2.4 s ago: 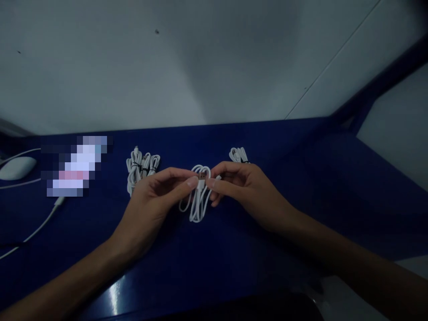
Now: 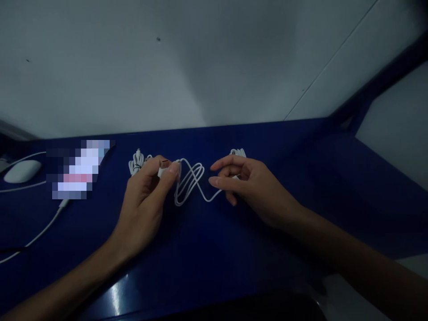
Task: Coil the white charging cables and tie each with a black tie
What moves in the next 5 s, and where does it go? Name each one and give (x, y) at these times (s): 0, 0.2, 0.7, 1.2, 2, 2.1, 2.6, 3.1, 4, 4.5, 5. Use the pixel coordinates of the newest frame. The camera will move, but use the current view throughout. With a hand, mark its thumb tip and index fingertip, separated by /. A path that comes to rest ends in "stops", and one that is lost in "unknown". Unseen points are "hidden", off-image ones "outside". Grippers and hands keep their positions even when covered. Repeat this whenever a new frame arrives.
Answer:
white USB charging cable: (189, 182) (187, 178) (184, 182) (185, 182) (192, 192) (193, 194) (196, 196) (186, 184) (201, 189) (200, 182) (200, 193)
left hand: (181, 162)/(182, 182) (180, 162)/(188, 167) (175, 155)/(179, 173) (174, 152)/(176, 177) (184, 162)/(189, 186) (189, 166)/(191, 190) (197, 174)/(199, 199) (182, 158)/(188, 179) (198, 172)/(214, 168) (195, 175)/(181, 144) (195, 175)/(199, 157)
right hand: (207, 180)/(210, 173) (209, 177)/(208, 170) (210, 179)/(211, 178) (216, 173)/(222, 178) (206, 186)/(209, 179) (204, 188)/(207, 174) (203, 189)/(210, 179) (212, 188)/(210, 183) (197, 195)/(196, 174) (218, 174)/(207, 157) (212, 178)/(203, 179)

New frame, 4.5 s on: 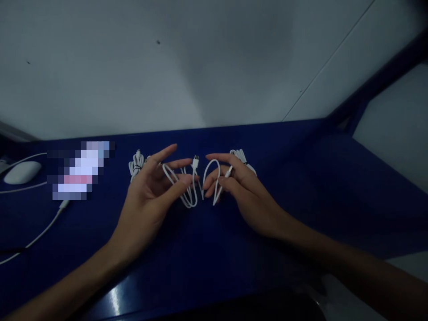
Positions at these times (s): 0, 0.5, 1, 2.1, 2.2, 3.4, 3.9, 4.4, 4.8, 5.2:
white USB charging cable: (198, 184) (198, 195) (202, 198) (213, 194) (212, 195) (200, 186) (195, 183) (189, 183) (185, 189) (193, 194)
left hand: (193, 177)/(180, 147) (193, 178)/(197, 160) (184, 174)/(203, 168) (201, 182)/(209, 168) (200, 182)/(209, 168) (185, 166)/(196, 156) (177, 162)/(194, 154) (172, 160)/(185, 149) (176, 165)/(188, 153) (181, 171)/(194, 158)
right hand: (216, 176)/(205, 159) (210, 180)/(201, 181) (199, 184)/(204, 192) (204, 176)/(210, 190) (203, 179)/(209, 193) (217, 171)/(209, 151) (214, 168)/(213, 163) (205, 165)/(209, 173) (190, 166)/(188, 193) (185, 173)/(176, 195)

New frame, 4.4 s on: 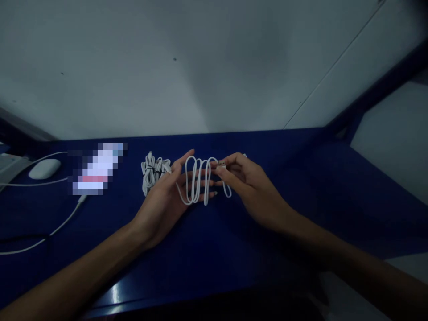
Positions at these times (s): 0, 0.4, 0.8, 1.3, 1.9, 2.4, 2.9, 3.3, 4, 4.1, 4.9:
white USB charging cable: (200, 180) (197, 185) (204, 190) (215, 182) (215, 183) (216, 186) stops
left hand: (186, 160)/(195, 151) (190, 163)/(199, 155) (195, 169)/(204, 159) (203, 168)/(204, 159) (206, 172)/(203, 167) (208, 172)/(207, 172) (208, 175)/(209, 172) (208, 176)/(212, 173) stops
right hand: (216, 164)/(218, 172) (203, 164)/(201, 188) (199, 171)/(190, 189) (215, 163)/(201, 178) (214, 169)/(199, 190) (212, 171)/(203, 190) (211, 172)/(205, 193) (209, 174)/(206, 196) (209, 174)/(209, 197) (209, 174)/(208, 197) (209, 175)/(205, 197)

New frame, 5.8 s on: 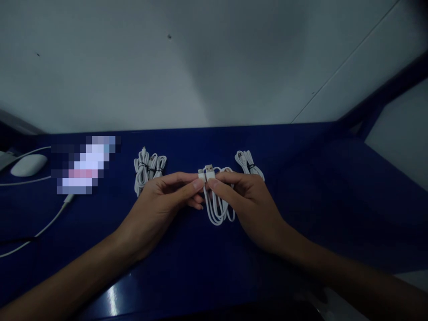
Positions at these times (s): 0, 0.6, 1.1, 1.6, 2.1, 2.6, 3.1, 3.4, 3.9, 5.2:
left hand: (208, 185)/(212, 181) (208, 183)/(212, 179) (206, 186)/(211, 178) (201, 175)/(205, 175) (205, 180)/(201, 183) (211, 182)/(212, 181) (207, 178)/(207, 189) (208, 180)/(206, 190) (211, 182)/(208, 190) (209, 180)/(211, 179)
right hand: (207, 179)/(198, 203) (207, 179)/(198, 201) (207, 179)/(199, 201) (208, 178)/(207, 199) (209, 177)/(209, 201) (219, 168)/(223, 201) (212, 172)/(201, 195) (208, 176)/(203, 195) (201, 182)/(216, 201) (209, 183)/(217, 203)

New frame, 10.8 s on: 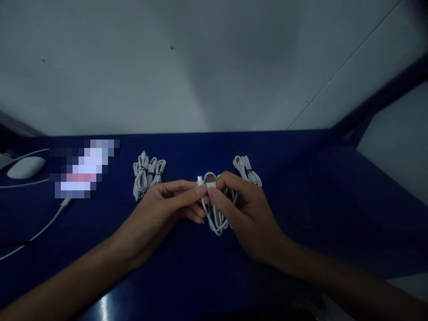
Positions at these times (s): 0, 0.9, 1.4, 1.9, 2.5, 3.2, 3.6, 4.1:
white USB charging cable: (217, 204) (207, 195) (205, 199) (198, 196) (200, 191) (204, 195) (208, 195) (209, 190)
left hand: (207, 187)/(213, 191) (192, 169)/(213, 172) (203, 180)/(213, 167) (195, 177)/(204, 164) (189, 173)/(205, 172) (196, 176)/(218, 184) (194, 176)/(219, 185) (192, 175)/(216, 178)
right hand: (210, 191)/(220, 210) (218, 174)/(211, 199) (216, 178)/(204, 198) (222, 165)/(206, 160) (214, 167)/(212, 188) (214, 166)/(217, 188) (217, 164)/(213, 182) (224, 160)/(216, 177)

